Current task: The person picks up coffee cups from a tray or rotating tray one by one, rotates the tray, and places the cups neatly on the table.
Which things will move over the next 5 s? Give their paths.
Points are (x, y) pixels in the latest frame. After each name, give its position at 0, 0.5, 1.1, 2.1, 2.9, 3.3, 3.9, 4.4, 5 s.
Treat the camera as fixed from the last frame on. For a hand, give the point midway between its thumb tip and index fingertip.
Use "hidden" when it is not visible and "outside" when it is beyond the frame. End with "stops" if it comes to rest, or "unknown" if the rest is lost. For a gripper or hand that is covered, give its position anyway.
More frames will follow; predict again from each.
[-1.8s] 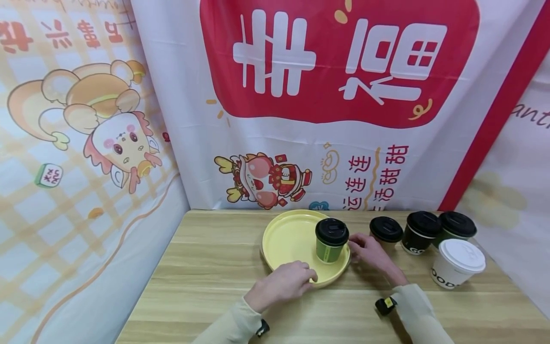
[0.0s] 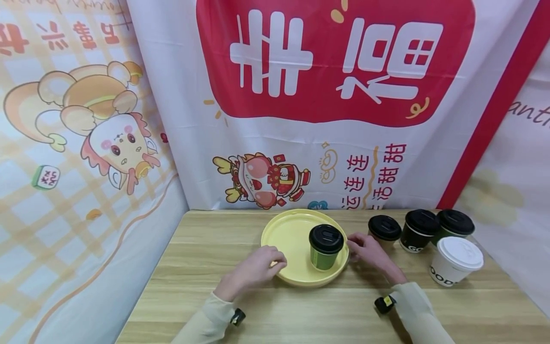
left hand: (282, 265) (274, 226) (263, 225) (261, 231) stops
right hand: (341, 240) (341, 240) (341, 240) (341, 241) (342, 233) (343, 222) (331, 224) (321, 236) (318, 241)

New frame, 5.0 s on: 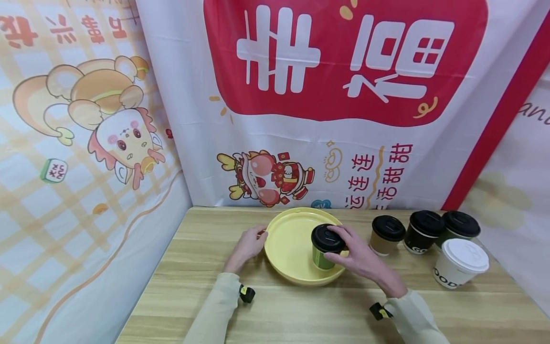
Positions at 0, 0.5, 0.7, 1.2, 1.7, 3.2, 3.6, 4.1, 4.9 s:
light green cup with black lid: (327, 247) (327, 245) (327, 246) (335, 242) (345, 234) (377, 235) (385, 242) (398, 250) (411, 256)
right hand: (322, 240) (321, 241) (322, 240) (332, 233) (346, 224) (380, 226) (389, 233) (400, 239) (414, 247)

